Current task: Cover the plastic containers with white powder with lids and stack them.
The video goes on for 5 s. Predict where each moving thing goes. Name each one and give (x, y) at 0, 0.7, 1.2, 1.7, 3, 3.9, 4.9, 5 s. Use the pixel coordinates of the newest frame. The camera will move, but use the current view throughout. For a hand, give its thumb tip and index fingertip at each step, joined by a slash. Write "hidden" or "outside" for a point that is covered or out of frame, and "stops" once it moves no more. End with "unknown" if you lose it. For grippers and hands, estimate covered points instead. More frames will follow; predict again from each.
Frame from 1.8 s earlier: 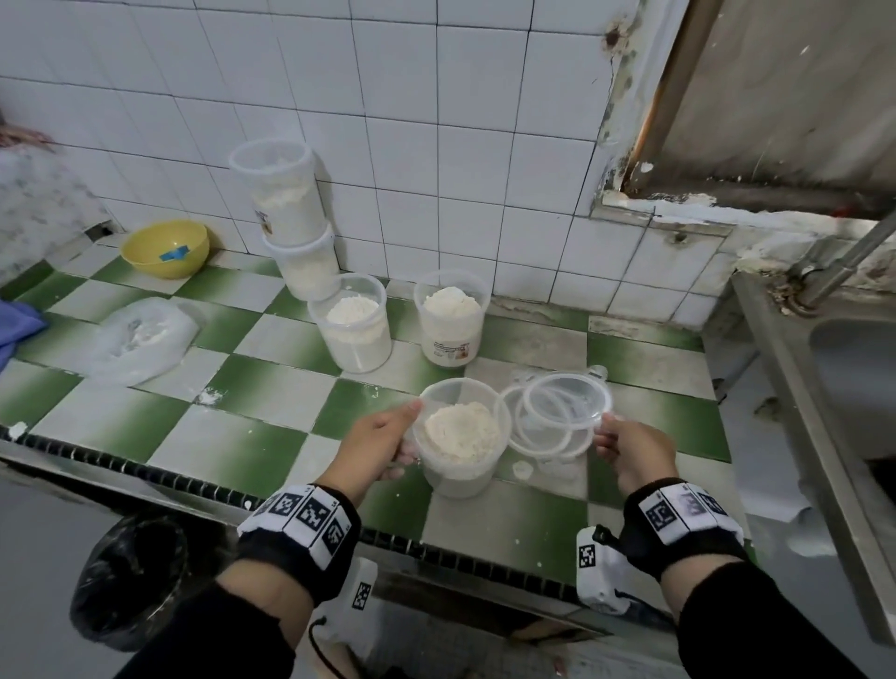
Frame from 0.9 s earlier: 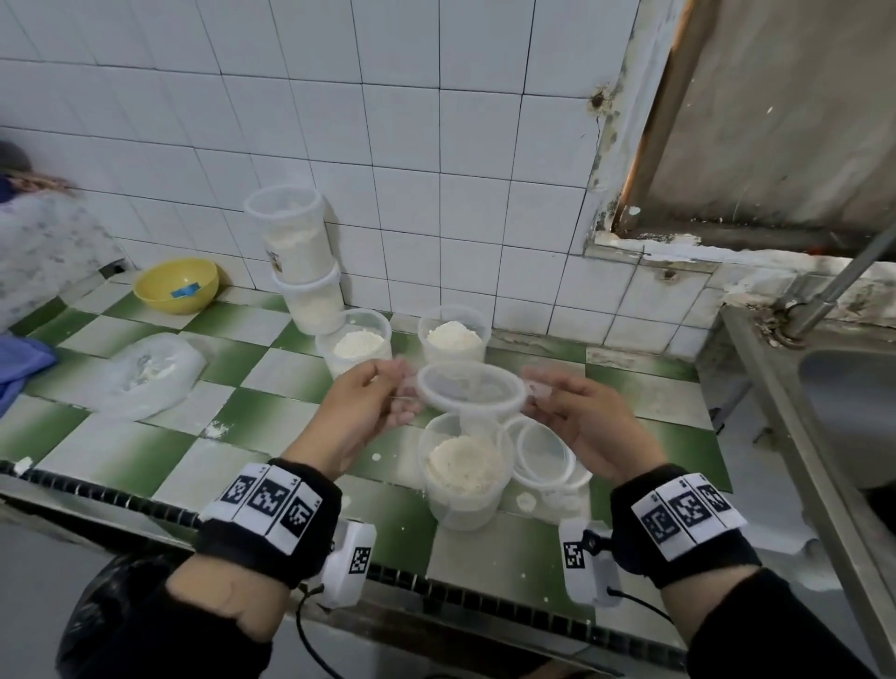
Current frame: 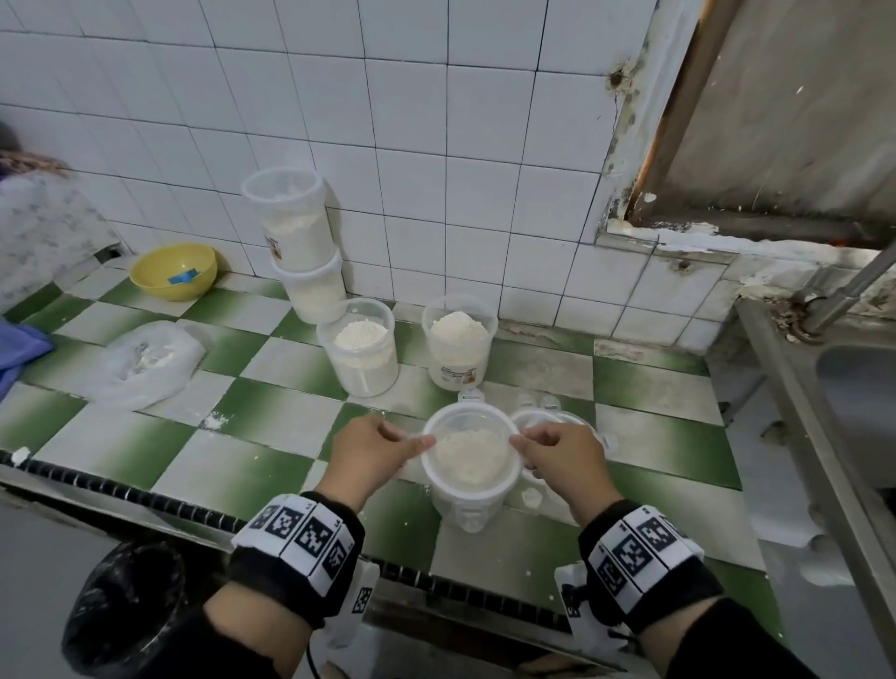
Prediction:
clear plastic container of white powder: (472, 480) (449, 471) (434, 445) (390, 441) (248, 345) (264, 353) stops
clear plastic container of white powder: (361, 350) (361, 350) (361, 350) (361, 350) (336, 336) (445, 471) (463, 471) (463, 470)
round clear plastic lid: (472, 449) (451, 446) (433, 423) (388, 417) (243, 321) (252, 325) stops
round clear plastic lid: (539, 423) (539, 423) (539, 423) (539, 423) (539, 423) (539, 423) (537, 447) (538, 450)
left hand: (432, 438)/(404, 446) (416, 407)/(428, 407) (384, 423)/(371, 413) (347, 427)/(362, 433) (201, 316)/(216, 325) (406, 419)/(424, 422) (423, 424)/(446, 429) (423, 424)/(447, 431)
right hand: (511, 441)/(512, 442) (488, 453)/(491, 421) (456, 446)/(461, 419) (407, 446)/(412, 415) (355, 334)/(388, 324) (490, 456)/(480, 426) (560, 458)/(576, 472) (563, 460)/(574, 473)

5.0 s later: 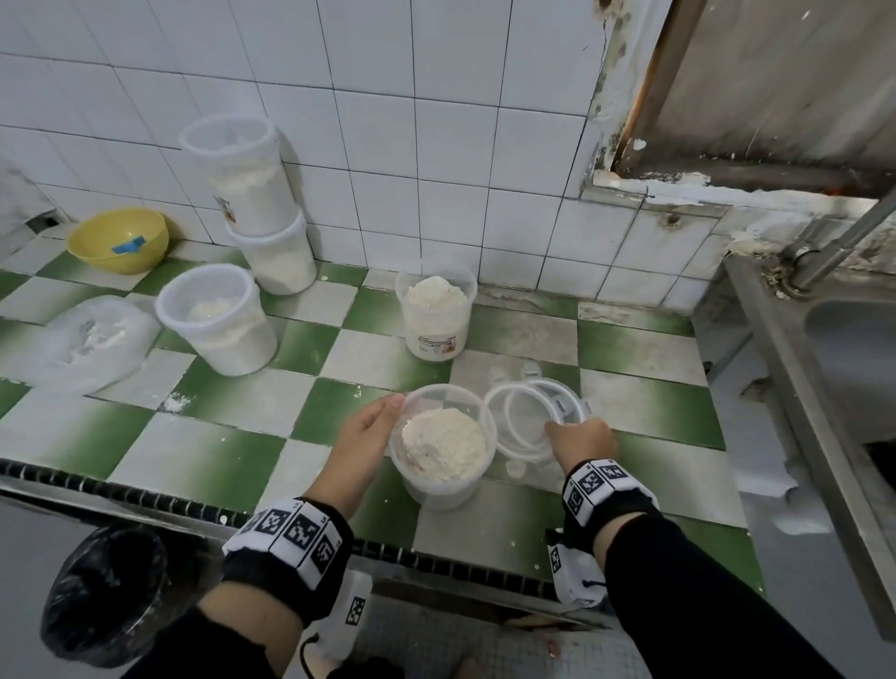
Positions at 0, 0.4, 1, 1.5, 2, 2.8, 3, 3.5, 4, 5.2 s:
clear plastic container of white powder: (442, 448) (443, 449) (442, 458) (442, 458) (442, 458) (445, 466) (446, 468) (423, 480) (414, 457) (331, 289)
round clear plastic lid: (522, 420) (535, 415) (511, 348) (451, 349) (452, 377) (445, 437) (446, 438) (422, 456) (413, 429) (331, 263)
left hand: (399, 400)/(425, 407) (398, 399)/(425, 406) (447, 359)/(455, 379) (378, 354)/(399, 373) (380, 392)/(395, 363) (396, 423)/(375, 446) (398, 425)/(393, 440) (398, 408)/(402, 410) (363, 408)/(379, 390) (295, 273)/(305, 266)
right hand: (549, 430)/(560, 443) (562, 420)/(563, 418) (556, 352)/(560, 363) (502, 354)/(499, 377) (508, 361)/(495, 361) (488, 421)/(496, 433) (487, 429)/(493, 399) (464, 454)/(453, 439) (451, 445)/(451, 438) (346, 286)/(360, 280)

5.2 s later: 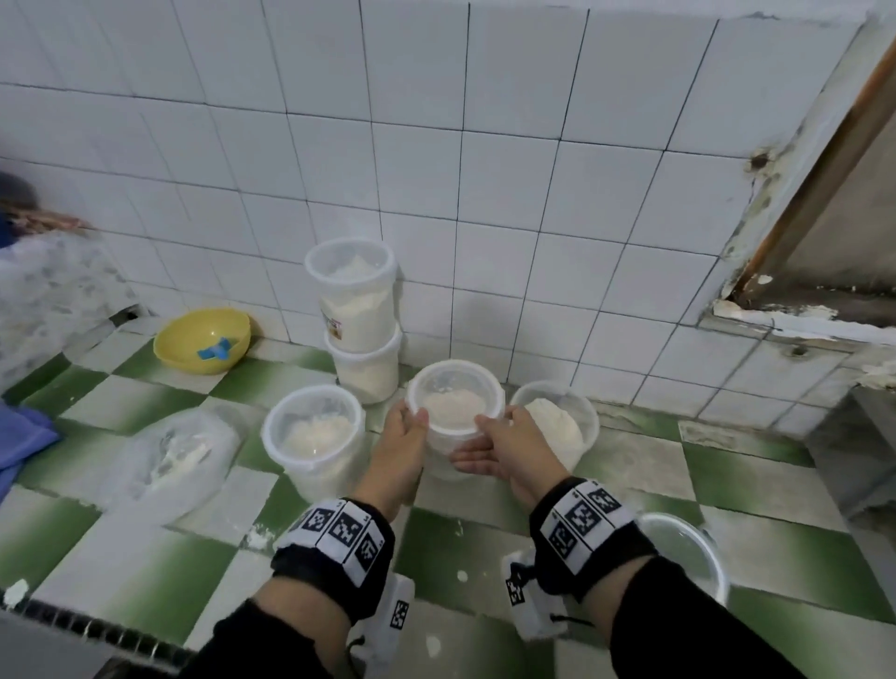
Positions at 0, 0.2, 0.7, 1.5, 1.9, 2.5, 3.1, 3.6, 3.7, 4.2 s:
clear plastic container of white powder: (454, 424) (441, 389) (439, 362) (442, 376) stops
labeled clear plastic container of white powder: (556, 427) (556, 427) (556, 427) (558, 452) (604, 537) (611, 541) (620, 555) (620, 555) (620, 555) (613, 552)
round clear plastic lid: (455, 398) (444, 369) (441, 348) stops
round clear plastic lid: (679, 559) (679, 559) (679, 559) (679, 559) (679, 559) (665, 558) (735, 495) (640, 486) (638, 464) (611, 517)
left hand: (424, 411)/(425, 398) (417, 382)/(414, 369) (423, 364)/(408, 346) (533, 439)/(523, 426) (564, 502)/(552, 487) (565, 504)/(564, 500) (576, 494)/(563, 477) (585, 464)/(583, 463) (576, 465)/(572, 450) (577, 507)/(568, 479)
right hand: (476, 426)/(483, 415) (458, 393)/(464, 387) (448, 375)/(481, 355) (606, 453)/(588, 464) (663, 537)/(651, 551) (684, 575)/(713, 594) (795, 511)/(803, 547) (708, 478)/(682, 492) (713, 473)/(692, 490) (654, 520)/(663, 498)

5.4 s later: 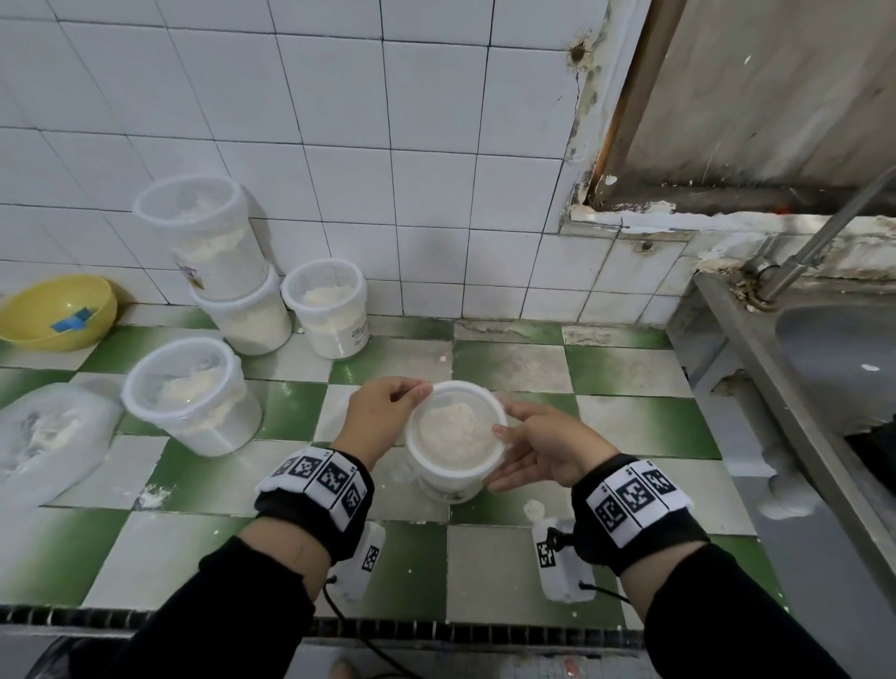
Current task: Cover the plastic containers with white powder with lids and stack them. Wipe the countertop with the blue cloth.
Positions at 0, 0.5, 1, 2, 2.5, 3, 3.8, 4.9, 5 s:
clear plastic container of white powder: (202, 403) (202, 403) (202, 403) (202, 403) (196, 403) (349, 372) (427, 314) (308, 326) (308, 326)
labeled clear plastic container of white powder: (455, 448) (439, 417) (374, 290) (346, 253) stops
round clear plastic lid: (182, 379) (182, 379) (182, 379) (182, 379) (176, 377) (337, 344) (421, 284) hidden hidden
round clear plastic lid: (456, 428) (431, 395) (331, 241) (294, 204) (294, 204) (294, 204) (294, 204) (294, 204) hidden
clear plastic bag with powder residue: (50, 442) (50, 442) (50, 442) (50, 442) (50, 442) (50, 442) (50, 442) (41, 455) outside
left hand: (425, 386)/(427, 384) (387, 403)/(390, 406) (286, 266)/(307, 272) (220, 247)/(237, 259) (114, 391)/(134, 395) (282, 338)/(303, 356) (411, 318)/(391, 290) outside outside
right hand: (493, 439)/(484, 408) (460, 419)/(463, 398) (369, 267)/(375, 264) (318, 227)/(332, 239) (214, 385)/(223, 401) (375, 349)/(370, 380) (447, 307)/(440, 297) (37, 466)/(67, 445) outside/(15, 471)

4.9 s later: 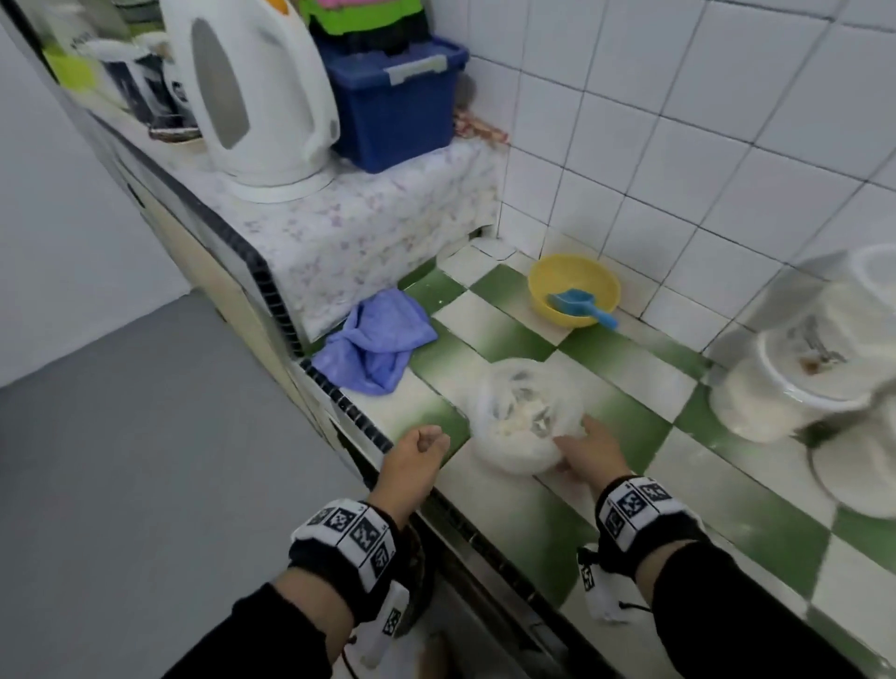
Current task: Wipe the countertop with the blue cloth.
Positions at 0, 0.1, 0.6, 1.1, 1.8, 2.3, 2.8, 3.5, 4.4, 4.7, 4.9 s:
clear plastic bag with powder residue: (524, 416) (483, 438) (337, 500) (352, 529) hidden hidden hidden hidden hidden hidden hidden
blue cloth: (375, 340) (375, 340) (375, 340) (375, 340) (375, 340) (381, 330) (464, 371) (668, 479) (571, 484) (469, 448) (422, 441)
left hand: (448, 443)/(444, 441) (438, 436)/(427, 433) (294, 504)/(288, 495) (297, 540)/(273, 546) (315, 490)/(306, 493) (392, 368)/(363, 322) (434, 389)/(436, 357) (445, 413)/(446, 394) (435, 418)/(437, 395) (407, 398)/(415, 387) (385, 384)/(396, 377)
right hand: (556, 446)/(562, 431) (528, 453)/(527, 432) (426, 431)/(423, 434) (434, 431)/(426, 424) (437, 437)/(430, 422) (456, 440)/(448, 423) (460, 396)/(490, 369) (665, 468)/(717, 443) (524, 490)/(541, 486) (426, 476)/(450, 455) (383, 497)/(392, 452)

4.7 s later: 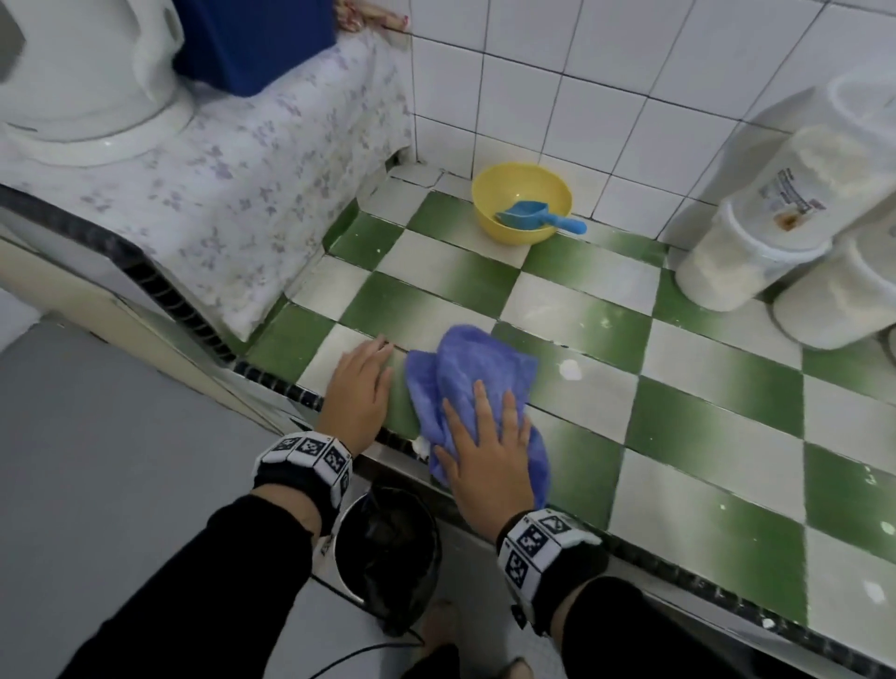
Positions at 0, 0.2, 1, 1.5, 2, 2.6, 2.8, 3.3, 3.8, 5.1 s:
blue cloth: (475, 403) (420, 412) (459, 351) (411, 428) outside outside outside (782, 498) (763, 596) outside
left hand: (389, 371)/(390, 355) (357, 363)/(363, 351) (341, 353)/(350, 340) (350, 367)/(363, 351) (598, 450)/(596, 426) (703, 457)/(674, 422) (701, 457)/(671, 421) (686, 445)/(665, 416) (649, 442)/(633, 419) (649, 448)/(627, 417)
right hand: (441, 449)/(455, 417) (401, 487)/(392, 436) (436, 399)/(440, 368) (427, 493)/(405, 468) outside outside outside (772, 548)/(754, 493) (796, 665)/(745, 604) (845, 511)/(895, 469)

